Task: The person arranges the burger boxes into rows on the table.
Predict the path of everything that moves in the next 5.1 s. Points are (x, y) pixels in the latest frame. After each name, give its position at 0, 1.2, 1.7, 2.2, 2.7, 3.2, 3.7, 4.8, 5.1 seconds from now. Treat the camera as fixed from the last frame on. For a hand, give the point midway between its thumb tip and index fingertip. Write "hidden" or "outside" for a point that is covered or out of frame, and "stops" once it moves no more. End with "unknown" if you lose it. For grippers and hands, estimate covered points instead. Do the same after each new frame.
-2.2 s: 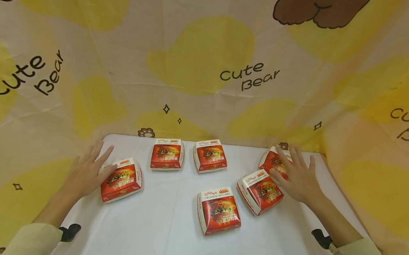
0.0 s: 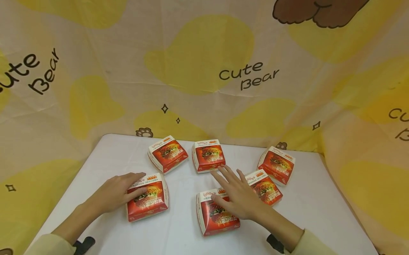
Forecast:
red and white burger box: (147, 197) (160, 203) (161, 203) (161, 205) (163, 207) (164, 206) (166, 205) stops
left hand: (144, 184) (156, 188) (155, 186) (158, 190) (159, 195) (158, 192) (158, 193) (160, 197) (160, 198)
right hand: (209, 184) (182, 205) (178, 214) (179, 211) (177, 212) (178, 216) (176, 217) (182, 211) (181, 213)

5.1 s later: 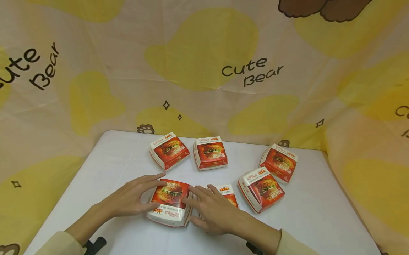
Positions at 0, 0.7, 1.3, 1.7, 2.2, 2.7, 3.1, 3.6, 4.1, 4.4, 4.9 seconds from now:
red and white burger box: (169, 151) (169, 151) (169, 151) (169, 151) (169, 151) (169, 151) (169, 151) (171, 153) (176, 155) stops
left hand: (162, 196) (162, 196) (161, 196) (161, 196) (160, 179) (156, 148) (162, 149) (164, 153) (168, 156) (166, 155) (164, 153)

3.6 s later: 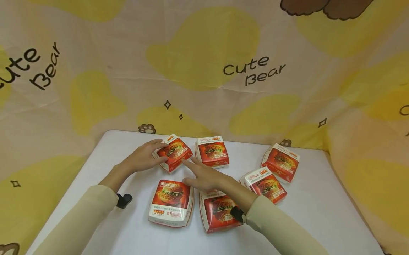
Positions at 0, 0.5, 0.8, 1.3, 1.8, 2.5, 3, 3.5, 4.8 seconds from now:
red and white burger box: (173, 153) (178, 155) (178, 155) (177, 155) (176, 155) (177, 155) (177, 154) (179, 154) (181, 154)
right hand: (179, 170) (179, 171) (181, 171) (184, 166) (179, 168) (182, 168) (184, 166) (186, 165) (188, 166)

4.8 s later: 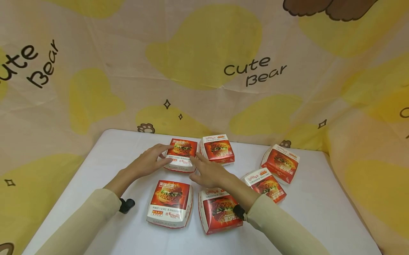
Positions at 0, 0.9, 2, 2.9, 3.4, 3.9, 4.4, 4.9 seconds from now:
left hand: (170, 154) (180, 146) (209, 164) (216, 167) (213, 163) (215, 165) (215, 161) (217, 160)
right hand: (187, 166) (207, 149) (217, 156) (224, 155) (227, 151) (228, 155) stops

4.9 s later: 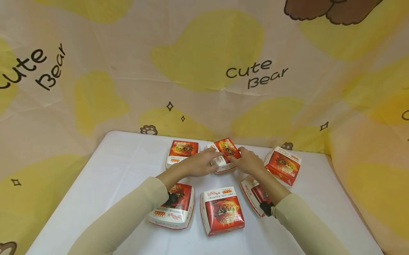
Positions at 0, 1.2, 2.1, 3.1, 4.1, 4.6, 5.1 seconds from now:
left hand: (219, 161) (216, 161) (214, 165) (212, 163) (213, 198) (211, 204) (212, 206)
right hand: (232, 155) (230, 153) (230, 157) (231, 154) (226, 201) (226, 203) (230, 205)

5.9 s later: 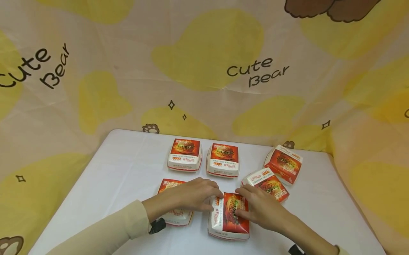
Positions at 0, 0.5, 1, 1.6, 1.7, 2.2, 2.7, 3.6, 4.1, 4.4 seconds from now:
red and white burger box: (229, 215) (232, 214) (230, 215) (228, 216) (227, 215) (224, 215) (222, 215) stops
left hand: (216, 205) (214, 207) (219, 207) (218, 207) (220, 205) (218, 208) (215, 205) (218, 199) (230, 189) (236, 183)
right hand: (233, 205) (233, 202) (231, 202) (232, 206) (231, 205) (232, 206) (229, 205) (243, 188) (269, 176) (270, 179)

